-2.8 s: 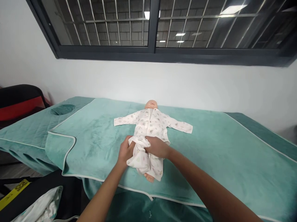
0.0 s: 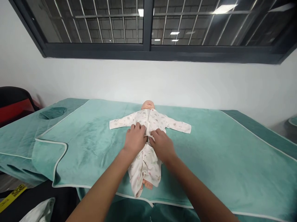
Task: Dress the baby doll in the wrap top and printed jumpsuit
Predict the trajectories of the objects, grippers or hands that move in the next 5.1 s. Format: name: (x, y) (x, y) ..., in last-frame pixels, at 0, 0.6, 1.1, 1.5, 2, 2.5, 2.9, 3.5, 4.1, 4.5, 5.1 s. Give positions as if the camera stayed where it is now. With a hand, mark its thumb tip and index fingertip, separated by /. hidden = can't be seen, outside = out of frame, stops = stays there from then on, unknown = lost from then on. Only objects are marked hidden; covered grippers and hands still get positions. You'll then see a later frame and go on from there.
white printed jumpsuit: (145, 165) (145, 165) (144, 164) (144, 160) (146, 161) (147, 159) (146, 156) (147, 147) (147, 145) (148, 147) (147, 144)
left hand: (144, 135)/(144, 132) (124, 136)/(126, 134) (138, 142)/(138, 144) (145, 135)/(142, 138) (149, 137)/(147, 140) (143, 133)/(142, 137) (141, 125)/(140, 127) (140, 114)/(139, 117) (138, 120)/(138, 124) (135, 130)/(138, 129) (137, 124)/(137, 124)
right hand: (152, 136)/(152, 137) (175, 140)/(175, 139) (155, 155)/(155, 152) (148, 143)/(153, 147) (156, 141)/(153, 139) (162, 143)/(170, 146) (160, 131)/(164, 133) (157, 116)/(158, 118) (157, 117)/(159, 122) (161, 125)/(163, 130) (159, 125)/(161, 126)

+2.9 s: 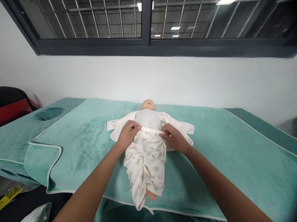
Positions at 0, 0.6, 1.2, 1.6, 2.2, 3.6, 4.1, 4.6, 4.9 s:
white printed jumpsuit: (146, 162) (147, 150) (147, 148) (148, 150) (146, 147) (147, 150) (147, 151) (147, 153) (149, 151)
left hand: (140, 127)/(140, 129) (139, 115)/(138, 118) (137, 121)/(137, 125) (134, 133)/(138, 131) (136, 125)/(136, 126) (136, 127)/(136, 125) (136, 126)/(136, 125) (140, 128)/(142, 127) (142, 127)/(142, 123)
right hand: (161, 134)/(165, 136) (158, 117)/(159, 119) (157, 118)/(160, 123) (162, 126)/(164, 131) (160, 126)/(162, 128) (161, 128)/(167, 131) (162, 134)/(164, 139) (162, 134)/(161, 134) (160, 130)/(156, 128)

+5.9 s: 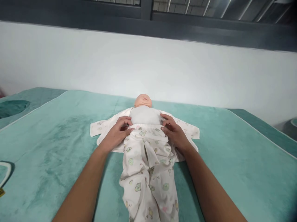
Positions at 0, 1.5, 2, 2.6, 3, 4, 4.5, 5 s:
white printed jumpsuit: (148, 170) (147, 155) (147, 162) (152, 161) (147, 160) (145, 164) (142, 162) (143, 161)
left hand: (133, 128)/(132, 127) (132, 109)/(131, 112) (125, 123)/(128, 121) (137, 131)/(136, 126) unknown
right hand: (163, 128)/(164, 129) (157, 110)/(160, 113) (162, 121)/(160, 116) (158, 129)/(155, 124) (156, 128)/(152, 124) (156, 130)/(153, 129) (156, 130)/(151, 124) (160, 133)/(158, 124)

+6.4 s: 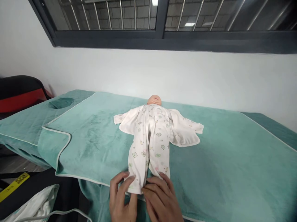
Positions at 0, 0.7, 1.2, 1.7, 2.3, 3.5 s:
left hand: (131, 185)/(134, 179) (162, 187)/(168, 179) (162, 192)/(167, 183) unknown
right hand: (151, 197)/(142, 195) (177, 197)/(175, 199) (181, 204)/(179, 209) (176, 193)/(175, 200) (156, 105)/(157, 107) (164, 107)/(164, 107)

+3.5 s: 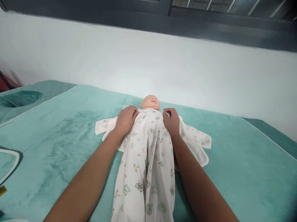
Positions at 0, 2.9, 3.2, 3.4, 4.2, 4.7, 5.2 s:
white printed jumpsuit: (147, 164) (159, 176) (158, 176) (155, 181) stops
left hand: (137, 113)/(137, 113) (132, 171)/(137, 170) (132, 171)/(137, 171) (130, 170)/(135, 172) (112, 144)/(107, 137) (112, 146)/(108, 140) (113, 145)/(111, 140)

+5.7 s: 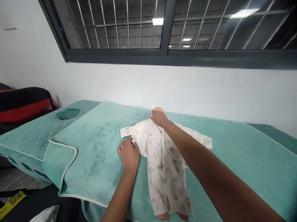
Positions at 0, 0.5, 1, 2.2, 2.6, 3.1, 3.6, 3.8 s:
left hand: (134, 143)/(133, 140) (151, 140)/(157, 137) (161, 157)/(171, 149) (162, 114)/(163, 115) (163, 116)/(164, 117) stops
right hand: (151, 118)/(152, 116) (149, 123)/(141, 120) (164, 118)/(161, 117) (166, 114)/(165, 117) (165, 115)/(164, 117) (164, 116)/(162, 116) (166, 117)/(163, 116) (166, 117)/(165, 116)

